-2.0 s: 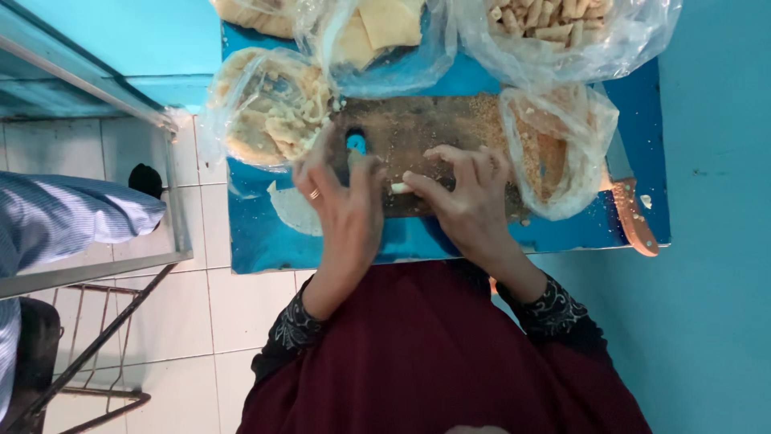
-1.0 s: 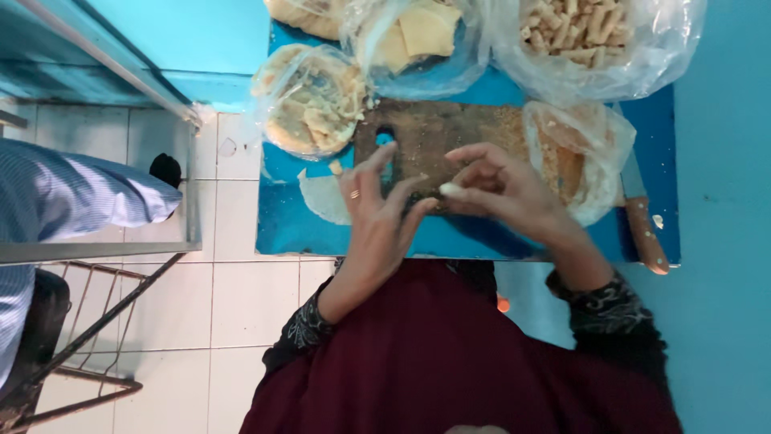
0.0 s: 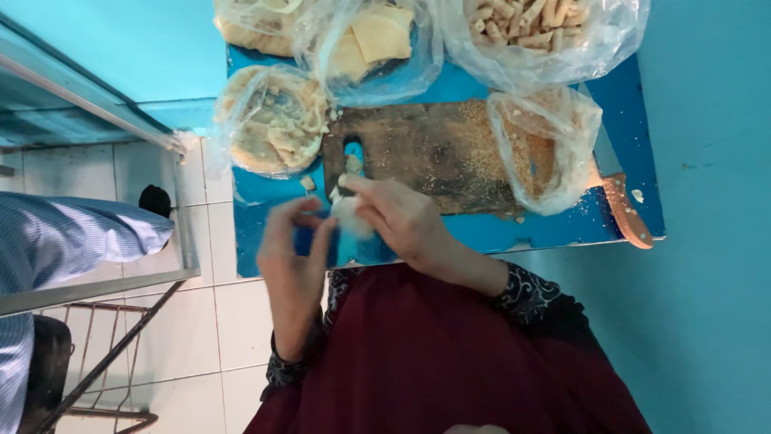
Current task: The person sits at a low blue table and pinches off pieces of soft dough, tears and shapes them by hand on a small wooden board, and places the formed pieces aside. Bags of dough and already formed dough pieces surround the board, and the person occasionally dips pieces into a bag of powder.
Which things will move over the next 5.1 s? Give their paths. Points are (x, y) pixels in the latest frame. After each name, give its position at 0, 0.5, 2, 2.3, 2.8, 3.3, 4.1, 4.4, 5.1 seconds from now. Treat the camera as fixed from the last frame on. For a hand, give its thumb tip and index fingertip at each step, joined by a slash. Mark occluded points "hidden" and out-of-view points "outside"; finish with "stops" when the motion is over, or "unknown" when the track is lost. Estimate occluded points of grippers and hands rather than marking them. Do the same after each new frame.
thin pale dough wrapper: (349, 213) (390, 194) (370, 194) (370, 194) (370, 194) (370, 194) (370, 194) (370, 194) (381, 182)
left hand: (331, 220)/(312, 202) (328, 224)/(310, 203) (394, 211)/(384, 198) (362, 206)/(352, 198) (382, 208)/(370, 189) (398, 218)/(374, 196) (394, 215)/(372, 188) (396, 215)/(373, 188) (400, 219)/(383, 194)
right hand: (363, 214)/(354, 179) (411, 201)/(407, 178) (401, 126)/(349, 117) (368, 185)/(347, 176) (375, 175)/(345, 154) (310, 110)/(291, 101) (274, 107)/(266, 107) (303, 104)/(304, 107) (427, 187)/(394, 166)

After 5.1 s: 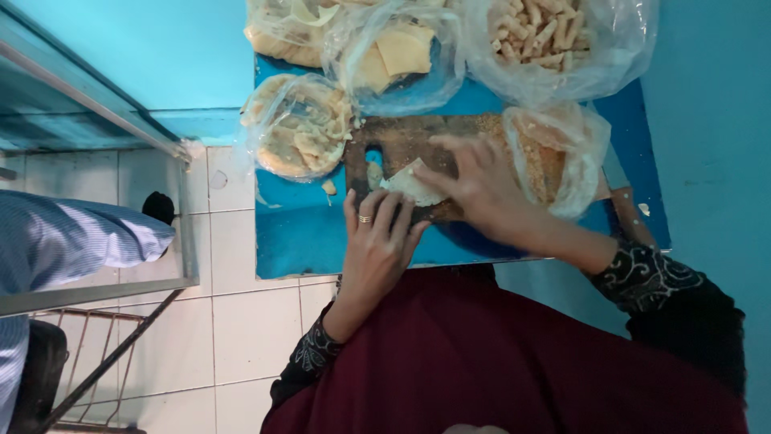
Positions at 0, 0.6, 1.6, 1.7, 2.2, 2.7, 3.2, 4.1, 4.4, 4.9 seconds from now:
thin pale dough wrapper: (412, 184) (422, 195) (428, 194) (428, 194) (428, 194) (428, 194) (433, 189) (428, 187) stops
left hand: (424, 224)/(409, 198) (429, 226)/(413, 201) (401, 212)/(389, 198) (402, 210)/(389, 194) (404, 196)/(395, 196) (402, 196)/(395, 187) (416, 196)/(411, 193) (421, 198)/(420, 187) (420, 204)/(420, 195) (415, 201)/(417, 190)
right hand: (451, 193)/(419, 172) (473, 190)/(446, 177) (561, 202)/(564, 172) (563, 198)/(565, 174) (518, 174)/(550, 147) (446, 196)/(441, 182) (462, 196)/(471, 175) (443, 196)/(457, 172) (436, 196)/(442, 186) (438, 210)/(436, 191)

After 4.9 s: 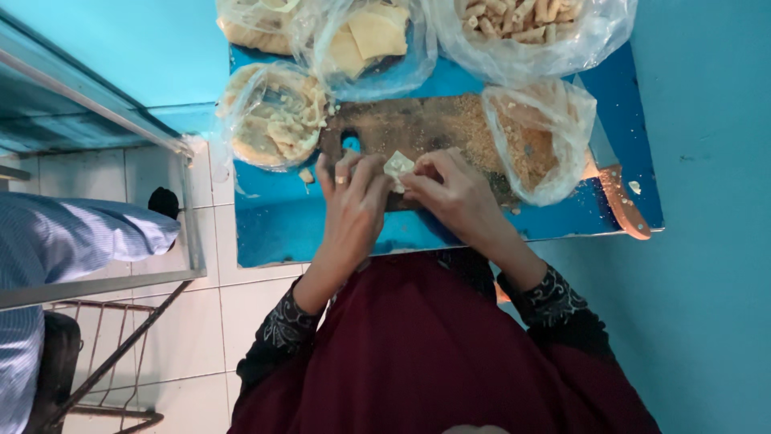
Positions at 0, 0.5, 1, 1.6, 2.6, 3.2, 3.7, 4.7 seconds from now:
thin pale dough wrapper: (399, 170) (401, 167) (401, 169) (405, 179) (403, 185) (406, 187) (408, 185) (407, 164)
left hand: (386, 190)/(388, 178) (394, 177)/(384, 173) (389, 192)/(390, 179) (399, 186)/(390, 181) (400, 201)/(400, 189) (404, 198)/(402, 189) (397, 196)/(396, 184) (352, 189)/(336, 164)
right hand: (409, 197)/(404, 178) (407, 177)/(419, 166) (415, 182)/(413, 174) (412, 189)/(410, 179) (416, 203)/(420, 185) (416, 200)/(418, 188) (413, 190)/(416, 173) (418, 170)/(412, 150)

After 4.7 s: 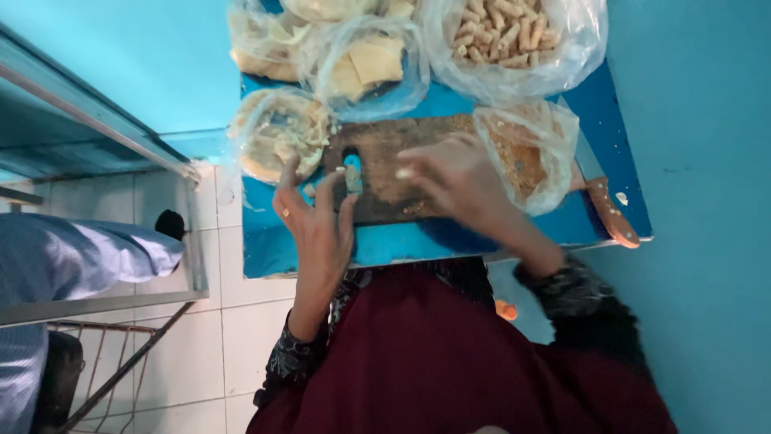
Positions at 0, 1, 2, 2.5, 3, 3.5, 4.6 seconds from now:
wedge-shaped stack of dough wrappers: hidden (368, 46) (476, 155) (393, 180) (396, 183) (336, 191) (381, 193)
left hand: (353, 197)/(338, 173) (343, 189)/(324, 171) (342, 200)/(332, 181) (367, 188)/(385, 170) (395, 199)/(395, 187) (320, 199)/(323, 188) (383, 209)/(380, 197)
right hand: (415, 179)/(409, 160) (371, 44)/(375, 26) (485, 172)/(480, 153) (415, 202)/(412, 175) (419, 182)/(416, 174) (407, 178)/(404, 170) (399, 201)/(396, 190)

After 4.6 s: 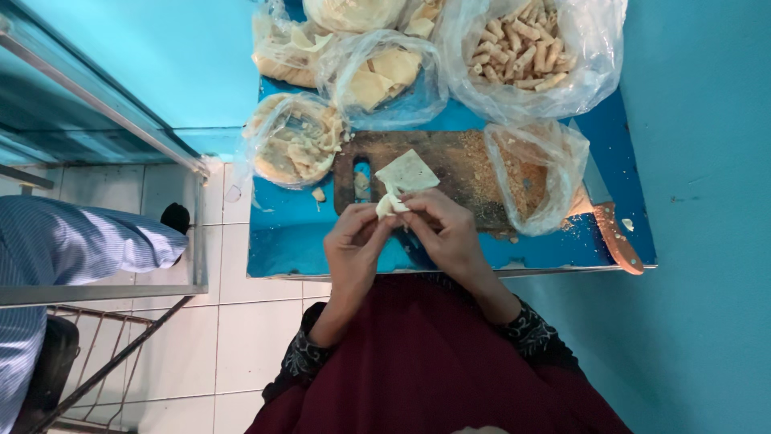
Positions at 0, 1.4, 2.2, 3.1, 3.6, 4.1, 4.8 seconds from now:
wedge-shaped stack of dough wrappers: (390, 206) (318, 232) stops
thin whitish dough wrapper: hidden (468, 190) (404, 184) (403, 191) (414, 193) (404, 187) (415, 194)
left hand: (391, 222)/(388, 210) (384, 198)/(390, 175) (371, 203)/(378, 174) (392, 226)/(424, 218) (430, 234)/(407, 194) stops
right hand: (407, 215)/(404, 204) (482, 187)/(485, 179) (400, 212)/(392, 197) (430, 223)/(428, 212) (454, 166)/(446, 169) (426, 198)/(403, 163) (348, 131)/(306, 118)

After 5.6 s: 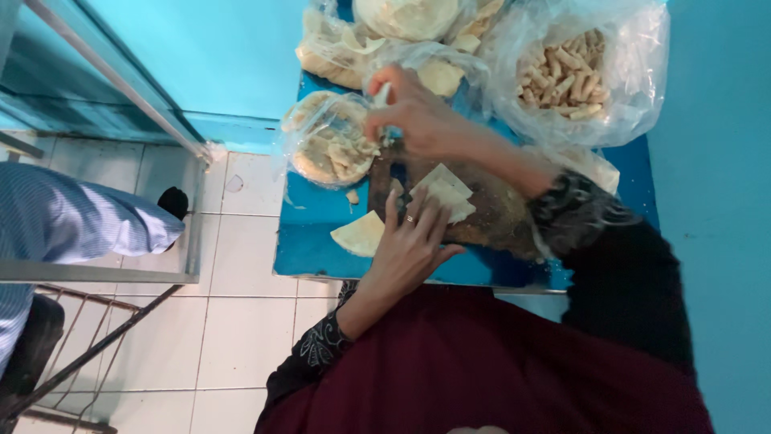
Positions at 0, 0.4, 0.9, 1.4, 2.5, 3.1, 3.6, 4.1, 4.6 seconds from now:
left hand: (462, 251)/(442, 206) (463, 254)/(444, 209) (462, 255)/(444, 211) (466, 254)/(442, 211) (415, 214)/(403, 203) (419, 210)/(414, 212) (427, 217)/(433, 206) (440, 211)/(437, 203) (437, 214)/(439, 206)
right hand: (403, 132)/(377, 140) (464, 212)/(443, 181) (478, 180)/(446, 156) (565, 201)/(556, 154) (463, 212)/(479, 180) (475, 209)/(488, 175) (460, 206)/(476, 173) (456, 209)/(471, 178) (456, 210)/(467, 185)

